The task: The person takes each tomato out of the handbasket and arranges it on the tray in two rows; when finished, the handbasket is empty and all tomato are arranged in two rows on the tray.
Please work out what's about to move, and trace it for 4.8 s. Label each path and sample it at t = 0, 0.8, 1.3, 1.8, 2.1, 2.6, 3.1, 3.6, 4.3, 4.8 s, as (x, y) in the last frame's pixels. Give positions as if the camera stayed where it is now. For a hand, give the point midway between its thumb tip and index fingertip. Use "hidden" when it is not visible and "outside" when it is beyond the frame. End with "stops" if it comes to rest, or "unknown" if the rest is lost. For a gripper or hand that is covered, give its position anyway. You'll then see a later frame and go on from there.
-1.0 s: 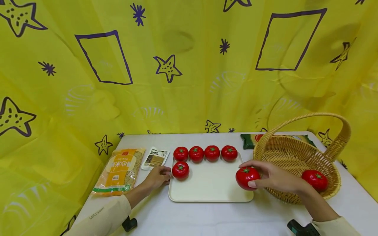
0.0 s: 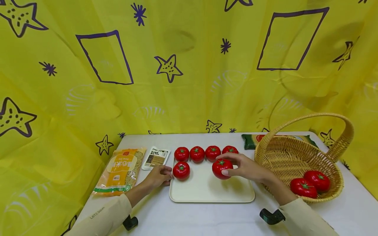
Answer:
red tomato: (223, 168) (209, 167) (205, 168) (203, 170) (202, 171) stops
right hand: (222, 166) (208, 166) (205, 168) (203, 170) (203, 171) (202, 171) (202, 170) (209, 167) (228, 166) (243, 173)

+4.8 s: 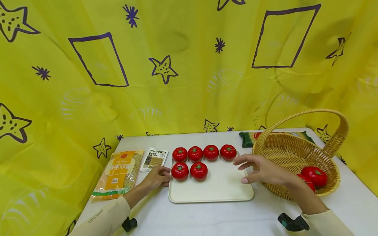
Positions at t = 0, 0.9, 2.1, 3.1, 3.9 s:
red tomato: (314, 176) (314, 176) (308, 169) (297, 161) (296, 161)
right hand: (241, 171) (302, 158) (307, 158) (298, 152) (296, 158)

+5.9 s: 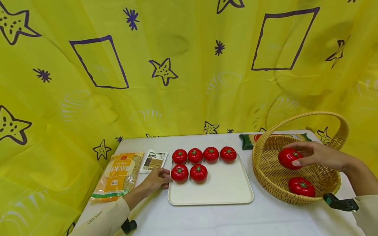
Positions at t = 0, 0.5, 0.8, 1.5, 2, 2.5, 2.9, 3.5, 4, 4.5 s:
red tomato: (291, 158) (281, 162) (274, 164) (263, 172) (241, 177) (230, 171) (224, 168) (220, 167) (218, 170) (216, 172)
right hand: (293, 155) (284, 160) (276, 162) (263, 170) (241, 176) (229, 170) (223, 167) (220, 167) (218, 169) (216, 170)

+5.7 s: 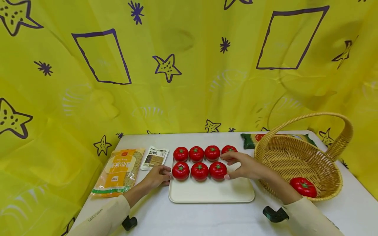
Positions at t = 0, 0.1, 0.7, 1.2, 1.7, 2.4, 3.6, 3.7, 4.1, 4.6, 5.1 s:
red tomato: (303, 187) (303, 187) (303, 187) (303, 187) (303, 188) (272, 174) (269, 168) stops
right hand: (226, 168) (229, 169) (267, 173) (293, 167) (299, 174) (289, 173) (274, 156) (273, 157) (272, 162) (268, 165) (267, 167)

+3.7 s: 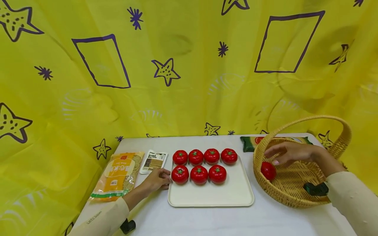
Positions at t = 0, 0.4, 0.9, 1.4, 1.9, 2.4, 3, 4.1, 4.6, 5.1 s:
red tomato: (268, 171) (268, 171) (268, 170) (269, 170) (271, 169) (281, 164) (289, 165) (290, 174) (268, 178) (248, 173)
right hand: (272, 159) (271, 165) (267, 168) (267, 170) (269, 166) (281, 161) (292, 160) (289, 173) (266, 181) (244, 166)

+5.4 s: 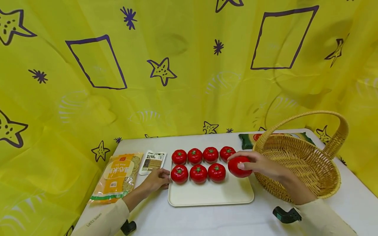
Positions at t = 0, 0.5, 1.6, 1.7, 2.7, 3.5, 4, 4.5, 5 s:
red tomato: (240, 167) (235, 166) (232, 168) (232, 168) (234, 166) (235, 170) stops

